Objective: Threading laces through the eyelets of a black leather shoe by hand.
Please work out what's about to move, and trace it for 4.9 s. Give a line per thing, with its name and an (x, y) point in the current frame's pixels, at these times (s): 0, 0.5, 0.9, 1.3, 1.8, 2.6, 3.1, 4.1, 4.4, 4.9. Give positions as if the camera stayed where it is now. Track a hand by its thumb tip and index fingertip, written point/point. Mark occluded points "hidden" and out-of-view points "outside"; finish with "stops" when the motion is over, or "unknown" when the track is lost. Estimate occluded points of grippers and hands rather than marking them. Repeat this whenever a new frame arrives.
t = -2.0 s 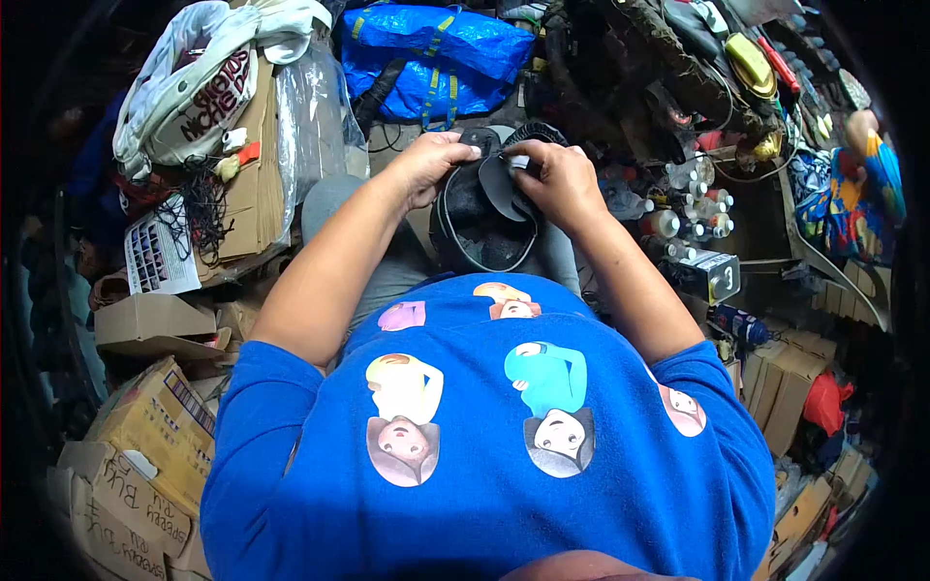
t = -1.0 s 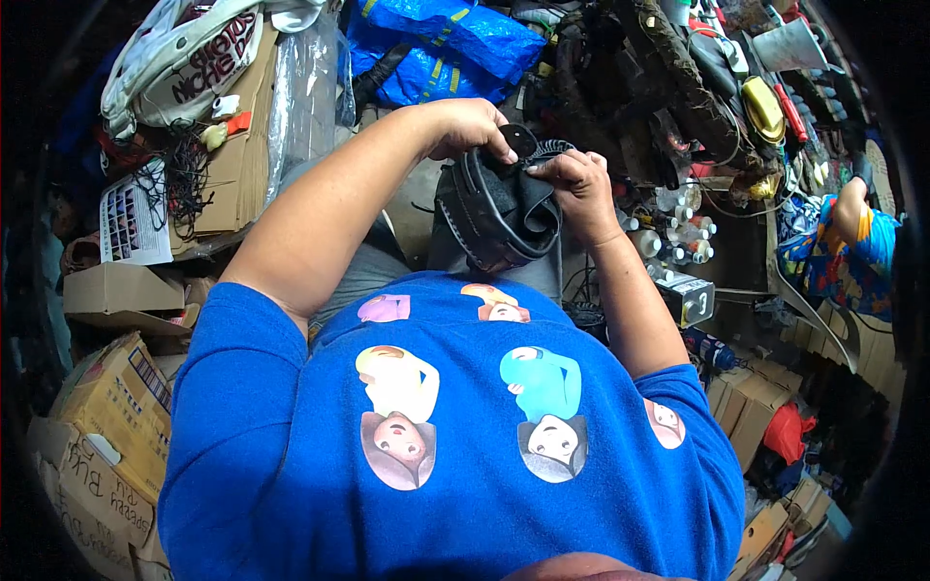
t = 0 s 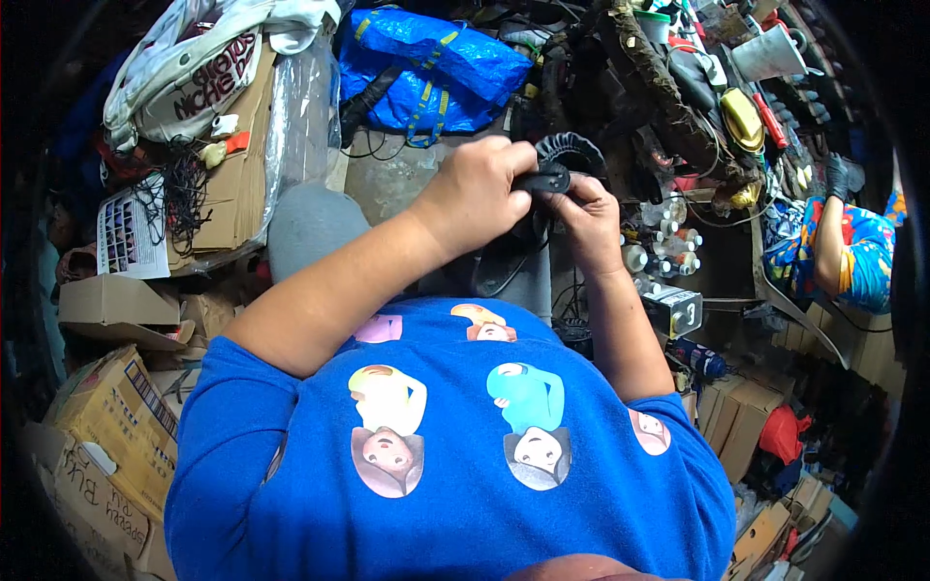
black leather shoe: (535, 203) (551, 204) (553, 204) (552, 205) (549, 198) (529, 210) (497, 217) (476, 186) (472, 189) (450, 184)
thin black shoelace: (501, 279) (466, 167) (470, 169) (470, 169) (469, 169) hidden hidden hidden (514, 204) (513, 209)
metal lacing needle: hidden hidden hidden hidden hidden hidden (598, 192) (521, 194) (565, 193) (655, 195)
left hand: (519, 190)/(525, 171) (516, 222)/(541, 194) (523, 219)/(544, 186) (521, 226)/(544, 193) (515, 220)/(537, 188) (502, 204)/(523, 179) (503, 166)/(528, 182) (509, 199)/(487, 187) (501, 210)/(481, 193) (478, 206)/(470, 204)
right hand: (545, 196)/(546, 183) (568, 200)/(559, 188) (558, 205)/(556, 190) (556, 205)/(555, 192) (551, 202)/(545, 189) (541, 203)/(545, 196) (619, 212)/(613, 198) (542, 219)/(531, 214) (555, 244)/(551, 240) (684, 187)/(659, 175)

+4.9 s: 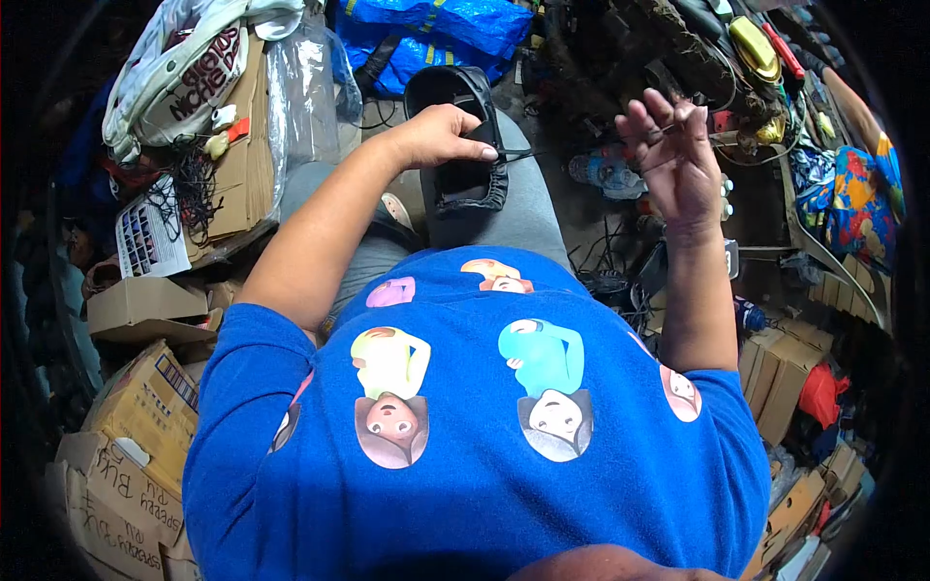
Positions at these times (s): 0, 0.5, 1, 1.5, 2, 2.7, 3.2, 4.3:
black leather shoe: (458, 138) (466, 135) (462, 129) (426, 76) (443, 75) (471, 117) (470, 116) (489, 128)
thin black shoelace: (520, 153) (525, 156) (485, 109) (484, 98) (522, 168) (558, 138) (529, 176) (539, 205)
metal lacing needle: (671, 126) (641, 234) (618, 205) (578, 161) (504, 96) (510, 117) (513, 131) (538, 142)
left hand: (489, 157)/(482, 156) (491, 163)/(480, 150) (480, 119)/(485, 124) (427, 43)/(425, 59) (464, 68)/(457, 88) (482, 133)/(469, 134) (479, 127)/(475, 126) (498, 138)/(528, 117)
right hand: (701, 116)/(673, 105) (652, 243)/(654, 238) (489, 102)/(490, 90) (542, 77)/(547, 93) (527, 125)/(523, 104) (739, 143)/(735, 132) (542, 144)/(529, 131) (552, 157)/(543, 148)

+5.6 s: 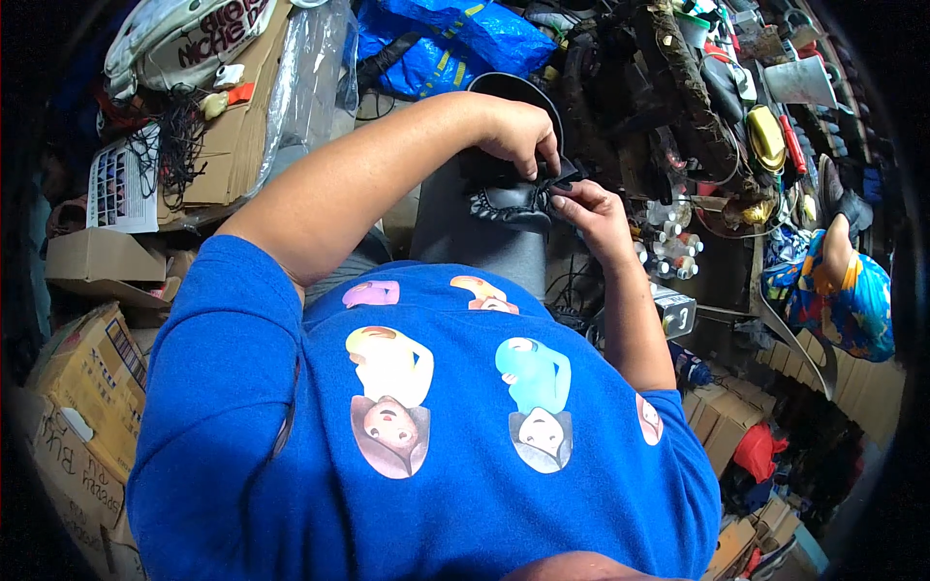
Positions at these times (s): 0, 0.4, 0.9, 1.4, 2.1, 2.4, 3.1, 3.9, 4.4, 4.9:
black leather shoe: (513, 160) (517, 158) (512, 156) (498, 158) (492, 138) (462, 138) (473, 144) (474, 142) (474, 144) (473, 152)
thin black shoelace: (543, 196) (546, 195) (544, 192) (541, 215) (481, 159) (452, 163) (518, 191) (526, 178) (540, 225) (563, 177)
metal lacing needle: hidden hidden hidden hidden hidden hidden (498, 158) (518, 169) (608, 169) (680, 176)
left hand: (524, 180)/(556, 174) (531, 176)/(557, 170) (529, 174)/(555, 167) (522, 163)/(536, 152) (362, 137)/(368, 125) (393, 71)/(395, 70) (473, 155)/(482, 149) (467, 156)/(485, 154) (504, 142)/(494, 130) (494, 178)/(494, 166)
right hand: (554, 204)/(554, 198) (554, 195)/(553, 187) (551, 188)/(547, 177) (534, 185)/(538, 180) (517, 184)/(522, 124) (483, 183)/(475, 118) (531, 169)/(527, 134) (545, 175)/(547, 157) (514, 172)/(516, 162) (699, 167)/(688, 167)

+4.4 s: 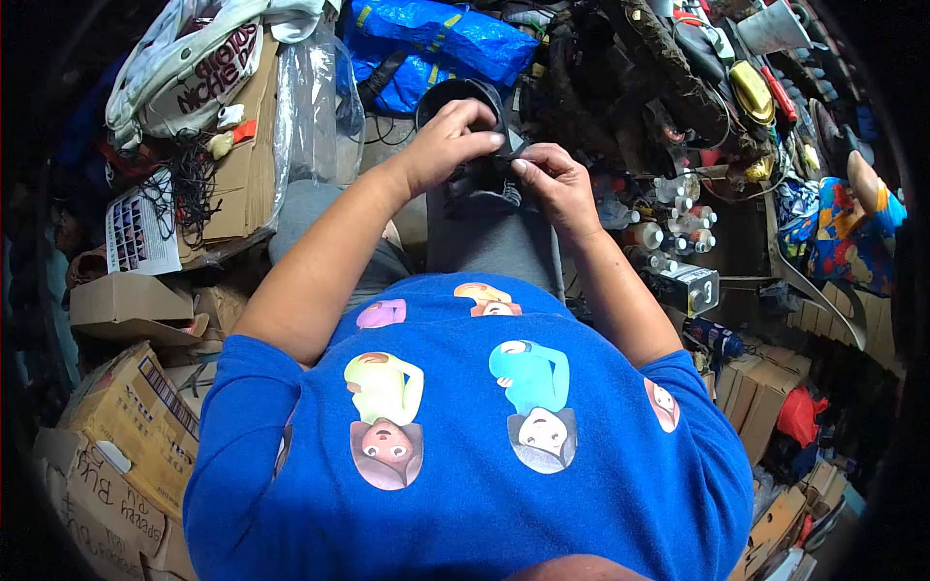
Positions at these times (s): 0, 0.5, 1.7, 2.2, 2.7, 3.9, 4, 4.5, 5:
black leather shoe: (474, 150) (474, 157) (475, 160) (480, 157) (498, 162) (475, 150) (478, 149) (472, 150) (461, 149)
thin black shoelace: (549, 218) (565, 168) (518, 184) (533, 192) (538, 191) (553, 235) (476, 172) (438, 143) (509, 166)
metal lacing needle: (605, 153) (677, 147) (518, 178) hidden hidden hidden (444, 174) hidden hidden
left hand: (501, 143)/(490, 133) (497, 179)/(496, 168) (494, 162)/(484, 176) (506, 182)/(508, 160) (517, 176)/(532, 166) (473, 181)/(474, 176) (416, 177)/(421, 169) (262, 55)/(268, 69) (493, 166)/(478, 147)
right hand: (516, 170)/(517, 161) (693, 135)/(682, 137) (536, 189)/(529, 173) (540, 187)/(537, 175) (550, 185)/(540, 178) (501, 194)/(498, 127) (506, 189)/(503, 127) (498, 194)/(488, 129) (515, 212)/(517, 198)

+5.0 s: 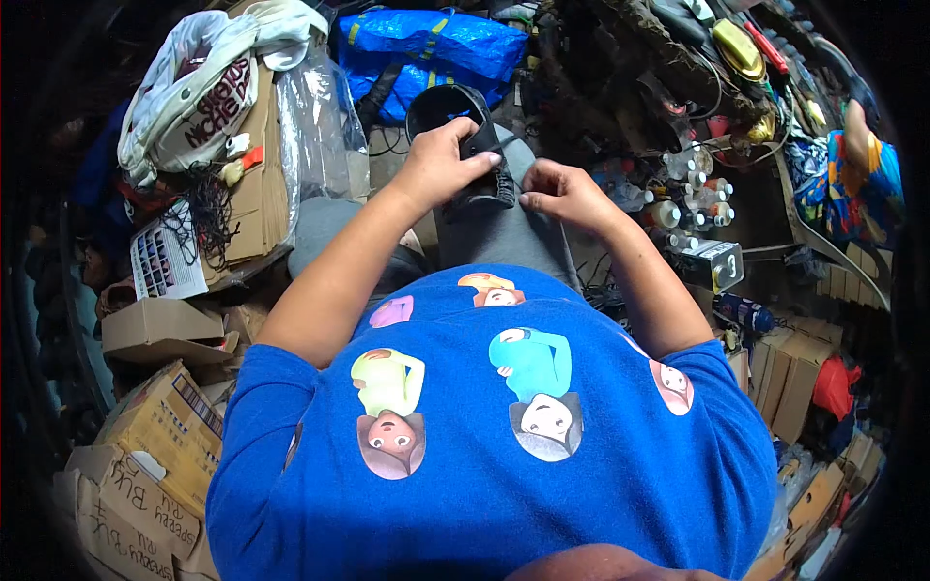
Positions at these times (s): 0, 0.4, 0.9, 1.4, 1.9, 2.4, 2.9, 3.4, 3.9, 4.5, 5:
black leather shoe: (462, 148) (471, 147) (469, 148) (467, 148) (470, 147) (477, 144) (483, 143) (440, 220) (448, 231) (432, 215) (409, 274)
thin black shoelace: (511, 160) (561, 160) (526, 154) (549, 196) (549, 192) (554, 201) (490, 146) (393, 254) (483, 195) (536, 184) (521, 196)
metal lacing needle: hidden hidden hidden (514, 156) hidden hidden hidden hidden hidden (645, 73) (525, 144)
left hand: (494, 161)/(479, 144) (495, 153)/(483, 152) (491, 157)/(469, 153) (489, 160)/(474, 150) (480, 160)/(505, 141) (483, 159)/(515, 144) (466, 134)/(469, 121) (263, 224)/(260, 163) (470, 219)/(450, 195) (471, 241)/(453, 229) (399, 248)/(396, 241)
right hand: (523, 204)/(524, 190) (646, 159)/(639, 150) (615, 162)/(612, 147) (530, 162)/(524, 154) (532, 161)/(528, 155) (520, 160)/(518, 145) (520, 152)/(520, 128) (493, 212)/(475, 167) (652, 119)/(611, 92) (651, 107)/(625, 96) (552, 147)/(545, 143)

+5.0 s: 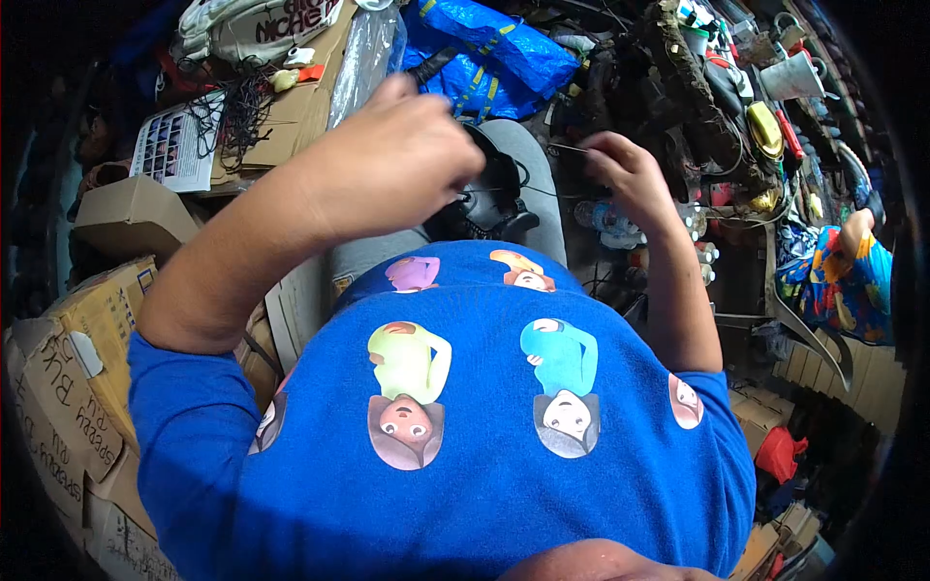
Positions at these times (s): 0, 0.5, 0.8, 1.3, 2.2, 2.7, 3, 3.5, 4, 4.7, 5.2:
black leather shoe: (480, 189) (480, 189) (480, 189) (480, 189) (480, 189) (480, 189) (480, 189) (480, 189) (480, 189) (459, 180) (466, 181)
thin black shoelace: (549, 190) (588, 171) (572, 156) (516, 160) (642, 94) (587, 129) (582, 75) (517, 158) (489, 186) (377, 209) (388, 215)
metal lacing needle: (567, 147) (605, 122) (639, 100) (582, 136) (549, 116) (566, 56) (573, 32) hidden hidden hidden hidden
left hand: (451, 185)/(449, 178) (619, 142)/(618, 150) (589, 136)/(598, 148) (312, 61)/(322, 90) outside/(671, 6) (564, 122)/(577, 134) (546, 47)/(560, 37) (374, 21)/(392, 29) (324, 97)/(327, 96) (284, 202)/(313, 211) (289, 237)/(290, 235)
right hand: (590, 155)/(583, 151) (725, 151)/(700, 134) (670, 120)/(669, 101) (679, 141)/(668, 138) (623, 145)/(583, 119) (647, 97)/(645, 79) (605, 67)/(610, 48) (664, 128)/(646, 121) (682, 218)/(664, 225) (490, 203)/(528, 175) (496, 179)/(531, 183)

